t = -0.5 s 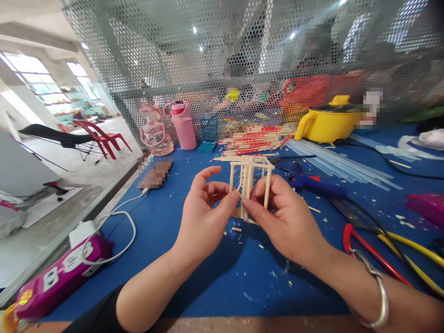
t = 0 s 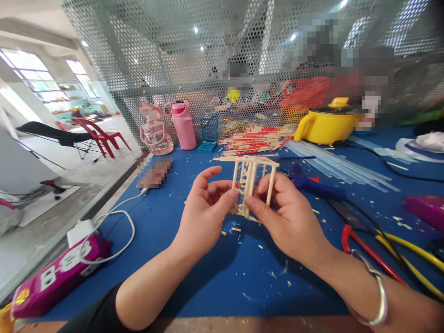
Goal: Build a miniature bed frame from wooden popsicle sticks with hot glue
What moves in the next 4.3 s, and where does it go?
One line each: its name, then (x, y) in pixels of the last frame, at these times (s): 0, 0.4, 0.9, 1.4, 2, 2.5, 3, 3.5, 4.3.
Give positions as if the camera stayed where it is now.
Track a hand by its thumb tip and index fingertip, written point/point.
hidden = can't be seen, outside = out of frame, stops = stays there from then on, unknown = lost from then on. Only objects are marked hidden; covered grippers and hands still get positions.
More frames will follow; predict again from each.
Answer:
left hand: (238, 187)/(223, 171) (238, 186)/(223, 173) (241, 185)/(226, 169) (243, 191)/(231, 165) (244, 195)/(229, 166) (242, 189)/(231, 168) (241, 193)/(231, 173) (240, 203)/(235, 174) (254, 183)/(240, 163)
right hand: (246, 197)/(259, 198) (244, 197)/(258, 199) (243, 188)/(244, 187) (247, 183)/(245, 188) (245, 181)/(246, 189) (251, 191)/(240, 184) (252, 195)/(246, 188) (250, 191)/(243, 189) (257, 183)/(251, 181)

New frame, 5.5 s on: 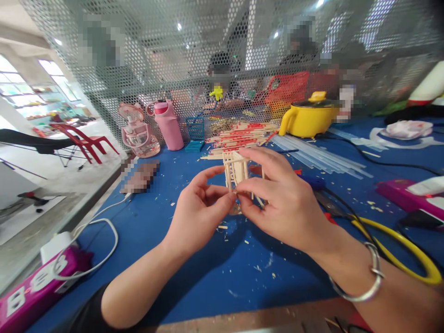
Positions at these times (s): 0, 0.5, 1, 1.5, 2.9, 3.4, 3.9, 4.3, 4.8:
miniature wooden stick bed frame: (242, 180) (241, 182) (243, 186) (245, 185) (244, 182) (245, 180) (237, 175) (217, 164) (223, 165)
blue hot glue gun: (312, 183) (312, 183) (312, 183) (312, 183) (312, 183) (312, 183) (312, 183) (281, 171) hidden
left hand: (237, 192)/(226, 170) (237, 198)/(231, 170) (243, 201)/(232, 171) (246, 207)/(231, 174) (239, 198)/(242, 195) (239, 197)/(243, 191) (222, 183)/(227, 182) (207, 176)/(213, 175) (210, 176)/(217, 173)
right hand: (247, 191)/(237, 194) (246, 194)/(235, 197) (257, 187)/(239, 196) (255, 195)/(241, 194) (253, 185)/(239, 180) (254, 183)/(241, 178) (282, 159)/(290, 164) (291, 173)/(286, 175) (309, 189)/(290, 175)

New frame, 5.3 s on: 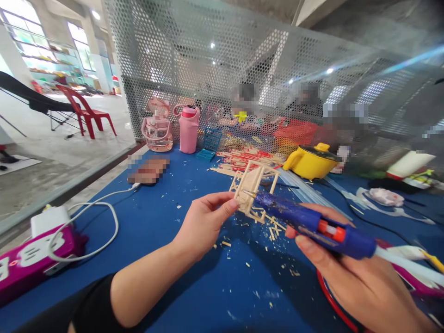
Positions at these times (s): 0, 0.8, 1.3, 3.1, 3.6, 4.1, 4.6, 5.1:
miniature wooden stick bed frame: (254, 190) (253, 190) (253, 190) (250, 187) (252, 190) (254, 201) (245, 193) (232, 186)
blue hot glue gun: (316, 225) (305, 221) (311, 227) hidden hidden (291, 197) stops
left hand: (243, 198)/(244, 196) (243, 199)/(244, 197) (242, 199)/(242, 196) (238, 194)/(239, 192) (247, 206)/(242, 202) (236, 198)/(234, 192) (234, 187)/(234, 194) (222, 180)/(230, 194)
right hand: (300, 237)/(288, 216) (291, 229)/(285, 206) (295, 235)/(290, 207) unknown

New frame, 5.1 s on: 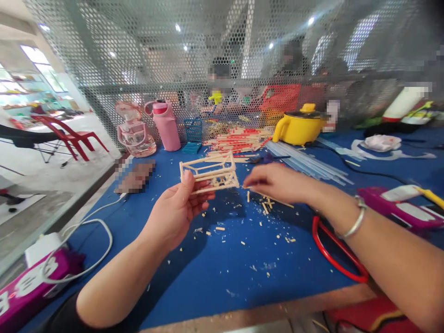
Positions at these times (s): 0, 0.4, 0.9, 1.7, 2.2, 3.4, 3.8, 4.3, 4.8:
miniature wooden stick bed frame: (210, 174) (212, 173) (212, 176) (214, 177) (215, 178) (217, 180) stops
short wooden stick: hidden (248, 198) (250, 204) (235, 185) (230, 188) (232, 189) (232, 193) (231, 189) (232, 194)
left hand: (195, 170)/(210, 182) (201, 173)/(212, 181) (204, 175)/(213, 183) (203, 175)/(217, 185) (204, 177)/(218, 185) (205, 179)/(221, 181) (205, 177)/(221, 183) unknown
right hand: (249, 183)/(242, 186) (250, 195)/(249, 201) (250, 202)/(251, 207) (246, 187)/(241, 190) (242, 194)/(235, 195) (244, 192)/(235, 190) (245, 197)/(238, 199) (244, 191)/(237, 191) (245, 198)/(238, 200)

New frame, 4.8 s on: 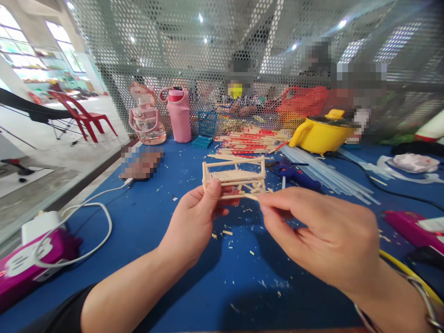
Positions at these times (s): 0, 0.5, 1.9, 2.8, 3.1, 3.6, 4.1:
miniature wooden stick bed frame: (234, 179) (234, 179) (232, 180) (234, 187) stops
short wooden stick: (252, 197) (246, 197) (259, 190) (263, 188) (263, 188) (249, 204) (249, 204)
left hand: (222, 175)/(237, 183) (223, 175)/(238, 183) (236, 188)/(236, 186) (243, 201)/(241, 202) stops
right hand: (267, 204)/(259, 205) (261, 203)/(252, 206) (273, 196)/(267, 195) (269, 190)/(267, 187) (270, 190)/(268, 188) (264, 212)/(259, 217) (263, 213)/(256, 219)

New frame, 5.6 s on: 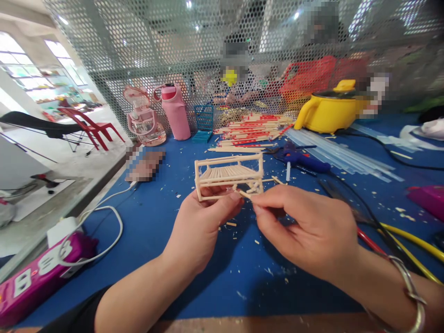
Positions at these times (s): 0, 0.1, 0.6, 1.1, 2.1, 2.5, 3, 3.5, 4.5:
short wooden stick: (246, 195) (247, 195) (273, 188) (266, 196) (250, 210) (250, 210) (250, 210) hidden hidden
left hand: (245, 191)/(243, 181) (244, 190)/(241, 184) (238, 189)/(232, 185) (238, 188)/(232, 184) (236, 190)/(235, 183) (224, 186)/(229, 180) (223, 186)/(230, 180) (219, 176)/(230, 180) (197, 172)/(196, 167)
right hand: (260, 205)/(254, 209) (261, 206)/(255, 212) (286, 189)/(285, 196) (267, 205)/(266, 210) (251, 198)/(237, 193) (251, 198)/(239, 194) (255, 198)/(255, 175) (260, 189)/(253, 148) (259, 185)/(249, 149)

